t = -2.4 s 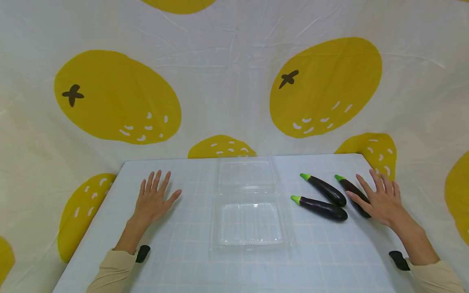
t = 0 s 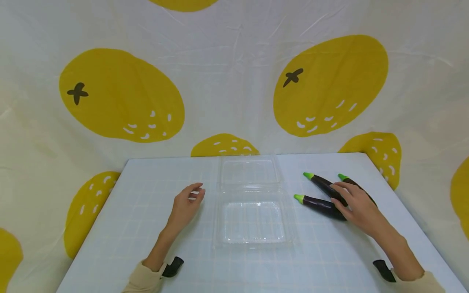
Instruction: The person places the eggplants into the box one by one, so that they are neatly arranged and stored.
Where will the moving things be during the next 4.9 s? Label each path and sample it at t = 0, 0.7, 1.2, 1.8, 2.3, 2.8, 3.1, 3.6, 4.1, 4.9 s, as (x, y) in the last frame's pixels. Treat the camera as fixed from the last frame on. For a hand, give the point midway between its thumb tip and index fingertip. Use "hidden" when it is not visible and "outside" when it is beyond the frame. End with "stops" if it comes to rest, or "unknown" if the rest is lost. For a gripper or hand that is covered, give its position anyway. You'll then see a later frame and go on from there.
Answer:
dark purple eggplant with green stem: (323, 207) (323, 207) (323, 207) (323, 206) (325, 203) (327, 200) (326, 197) (320, 193) (308, 191) (284, 195)
left hand: (201, 190) (213, 197) (216, 201) stops
right hand: (331, 195) (324, 206) (324, 210) (324, 209) (326, 207) (330, 203) (330, 201) (324, 198) (311, 196) (285, 201)

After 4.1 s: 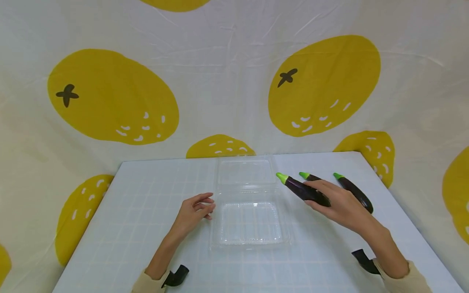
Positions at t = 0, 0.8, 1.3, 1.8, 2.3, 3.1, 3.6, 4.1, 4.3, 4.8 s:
dark purple eggplant with green stem: (304, 190) (280, 195) (263, 205) (255, 218) (254, 227) (253, 233) stops
right hand: (308, 196) (282, 202) (266, 212) (257, 223) (255, 231) (252, 236) (251, 234) (258, 224) (264, 218) (280, 207)

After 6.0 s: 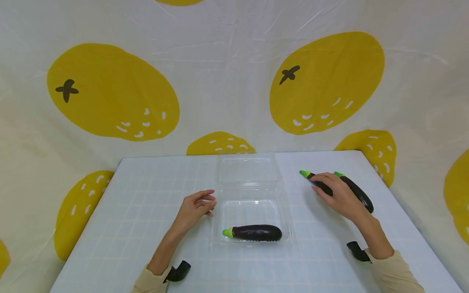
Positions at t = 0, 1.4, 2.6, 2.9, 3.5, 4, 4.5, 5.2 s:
dark purple eggplant with green stem: (325, 186) (324, 185) (323, 187) (321, 186) (318, 187) (316, 186) (311, 185) (295, 187)
right hand: (314, 187) (324, 188) (324, 189) (324, 190) (322, 190) (319, 189) (314, 189) (299, 191)

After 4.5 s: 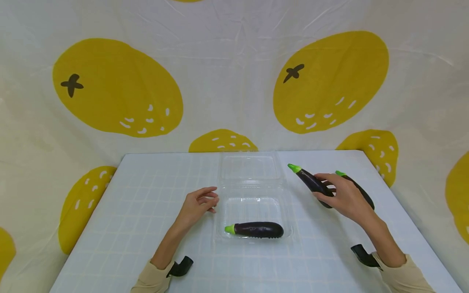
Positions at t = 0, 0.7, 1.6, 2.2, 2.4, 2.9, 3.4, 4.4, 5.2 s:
dark purple eggplant with green stem: (314, 183) (298, 185) (273, 191) (260, 201) (258, 204) (256, 211) stops
right hand: (316, 188) (301, 189) (275, 196) (263, 205) (260, 209) (258, 214) (257, 215) (263, 208) (284, 196)

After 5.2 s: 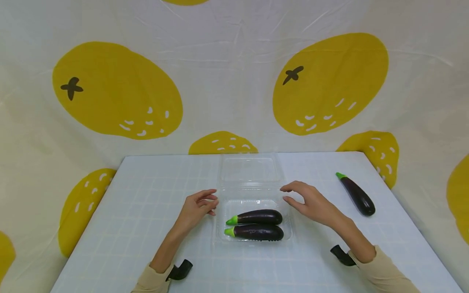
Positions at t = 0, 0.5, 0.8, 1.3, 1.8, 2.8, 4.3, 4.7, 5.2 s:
dark purple eggplant with green stem: (358, 193) (358, 193) (358, 193) (358, 193) (358, 193) (357, 193) (354, 191) (351, 188) (343, 183)
right hand: (283, 198) (298, 192) (307, 190) (319, 189) (335, 188) (357, 192) (359, 195) (356, 192) (347, 189)

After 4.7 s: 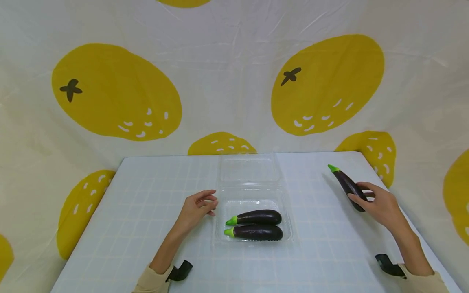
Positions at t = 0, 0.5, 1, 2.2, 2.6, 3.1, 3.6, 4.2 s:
dark purple eggplant with green stem: (350, 187) (341, 182) (324, 182) (278, 188) (266, 193) (258, 198) (256, 202) (255, 203)
right hand: (354, 191) (345, 188) (329, 188) (284, 194) (273, 196) (264, 201) (259, 203) (260, 204)

